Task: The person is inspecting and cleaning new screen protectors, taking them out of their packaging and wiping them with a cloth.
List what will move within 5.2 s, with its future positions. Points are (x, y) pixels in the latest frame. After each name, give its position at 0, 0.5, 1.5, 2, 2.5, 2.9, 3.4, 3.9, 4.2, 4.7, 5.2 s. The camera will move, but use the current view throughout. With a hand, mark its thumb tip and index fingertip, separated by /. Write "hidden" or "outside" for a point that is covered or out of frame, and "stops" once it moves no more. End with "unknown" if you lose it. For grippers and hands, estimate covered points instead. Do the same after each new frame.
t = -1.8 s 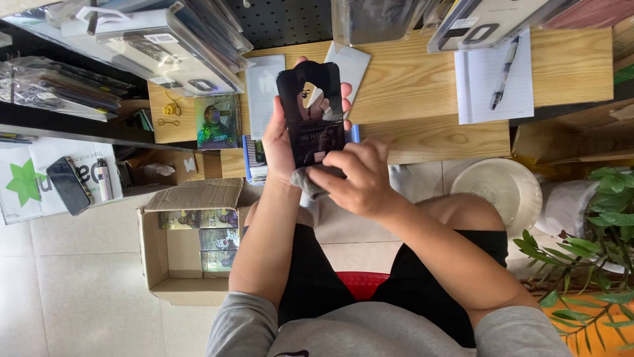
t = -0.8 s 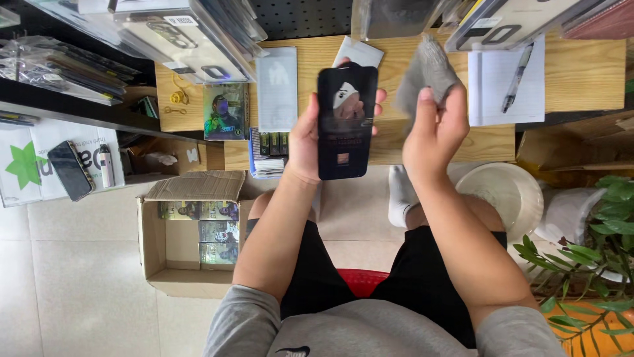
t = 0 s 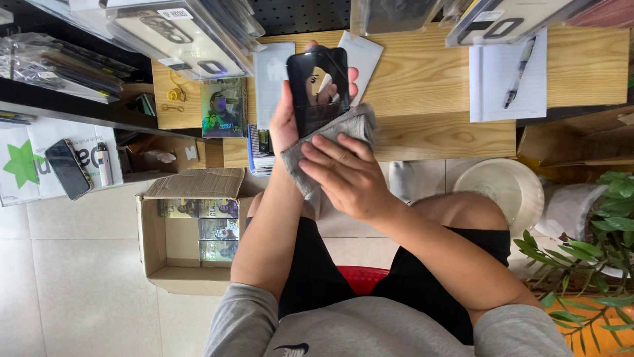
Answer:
black glass screen protector: (320, 97) (297, 102) (312, 111) (325, 116) (325, 113) (329, 113) (329, 108) (309, 101) (327, 100) (335, 119) (393, 95)
grey cleaning cloth: (327, 147) (310, 191) (432, 96) (416, 89) (411, 85) stops
left hand: (285, 84)/(311, 50) (255, 78)/(276, 39) (267, 74)/(319, 65) (281, 80)/(331, 63) (288, 90)/(322, 53) (291, 87)/(324, 51) (289, 84)/(321, 45) (265, 69)/(321, 61) (295, 79)/(298, 41) (292, 94)/(309, 43) (320, 80)/(322, 44)
right hand: (321, 171)/(301, 162) (313, 205)/(300, 202) (443, 77)/(446, 66) (421, 79)/(438, 49) (376, 205)/(391, 206) (302, 338)/(305, 347) (319, 329)/outside (382, 114)/(371, 131) (380, 91)/(347, 122) (382, 88)/(329, 125) (432, 103)/(367, 88)

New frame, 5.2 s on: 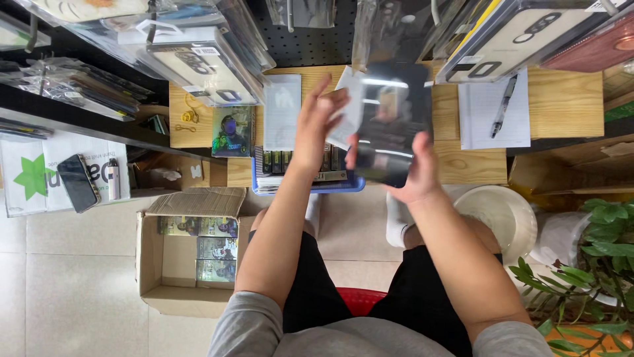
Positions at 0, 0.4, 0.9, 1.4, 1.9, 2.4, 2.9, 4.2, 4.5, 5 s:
black glass screen protector: (390, 124) (448, 101) (456, 97) (399, 123) (451, 104) (445, 111) (432, 109) (391, 113) hidden hidden
white paper sleeve: (346, 103) (352, 109) (380, 120) (364, 141) (381, 157) (380, 163) (385, 184) (384, 159) (376, 159) (351, 128)
left hand: (325, 109)/(327, 78) (350, 129)/(326, 102) (370, 143)/(365, 137) (361, 130)/(360, 131) (377, 161)/(371, 156) (378, 166)/(372, 162) (382, 159)/(383, 169) (363, 128)/(376, 140) (357, 129)/(370, 138) (316, 112)/(328, 115)
right hand: (424, 132)/(367, 118) (472, 126)/(427, 88) (468, 123)/(453, 71) (407, 155)/(420, 82) (489, 127)/(424, 96) (477, 138)/(433, 89) (461, 133)/(409, 92) (428, 106)/(397, 100) (407, 115)/(384, 117) (359, 159)/(365, 160)

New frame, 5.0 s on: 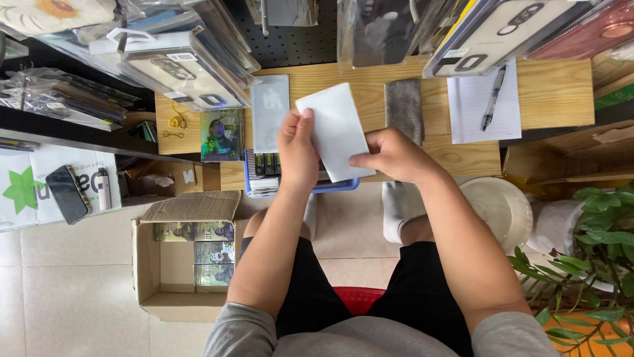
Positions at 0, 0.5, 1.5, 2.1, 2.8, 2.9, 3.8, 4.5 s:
white paper sleeve: (335, 132) (354, 120) (351, 117) (347, 120) (356, 118) (354, 118) (348, 112) (342, 106)
left hand: (304, 114)/(317, 116) (334, 123)/(321, 113) (318, 117)/(314, 112) (306, 114)/(308, 100) (348, 127)/(317, 116) (345, 126)/(317, 116) (306, 110)/(296, 97) (250, 117)/(296, 78)
right hand: (349, 160)/(354, 161) (370, 120)/(399, 90) (379, 116)/(389, 106) (364, 127)/(373, 109) (358, 125)/(390, 115) (357, 123)/(386, 115) (361, 128)/(355, 118) (327, 148)/(327, 128)

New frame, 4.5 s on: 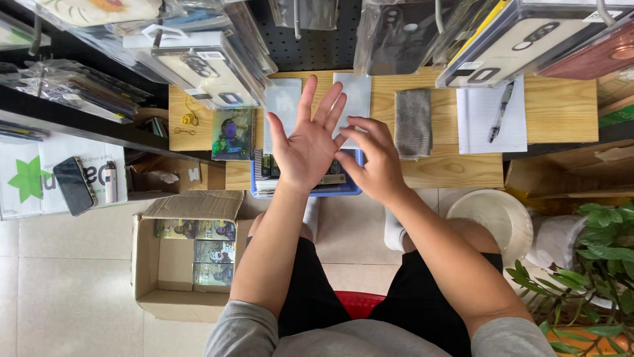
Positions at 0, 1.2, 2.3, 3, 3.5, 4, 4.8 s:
white paper sleeve: (282, 105) (282, 105) (297, 113) (311, 134) (333, 129) (355, 121) (348, 132)
left hand: (268, 115)/(314, 79) (305, 130)/(279, 106) (285, 122)/(278, 107) (292, 129)/(297, 120) (316, 128)/(318, 114) (340, 121)/(340, 112) (310, 102)/(369, 101)
right hand: (339, 149)/(340, 130) (347, 155)/(345, 150) (347, 163)/(345, 154) (346, 169)/(343, 148) (346, 141)/(347, 132) (360, 127)/(363, 121) (343, 160)/(336, 160)

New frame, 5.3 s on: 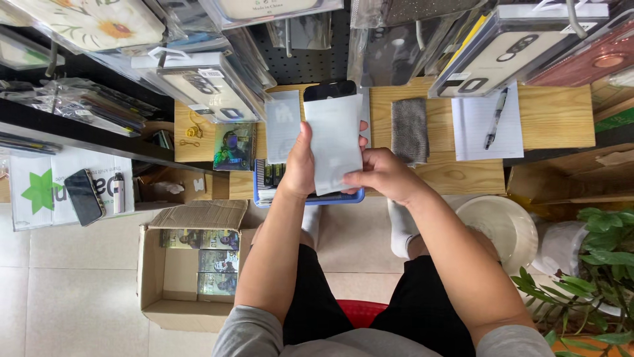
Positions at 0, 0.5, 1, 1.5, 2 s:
white paper sleeve: (334, 145) (376, 187) (380, 208) (318, 143) (308, 120)
black glass screen protector: (330, 91) (397, 134) (450, 133) (437, 136) (406, 150)
left hand: (307, 119)/(362, 123) (358, 142)/(400, 154) (376, 191)/(414, 183) (312, 126)/(313, 119) (312, 117)/(303, 103)
right hand: (343, 179)/(342, 170) (429, 149)/(384, 105) (519, 107)/(481, 72) (503, 105)/(466, 75) (461, 111)/(422, 84)

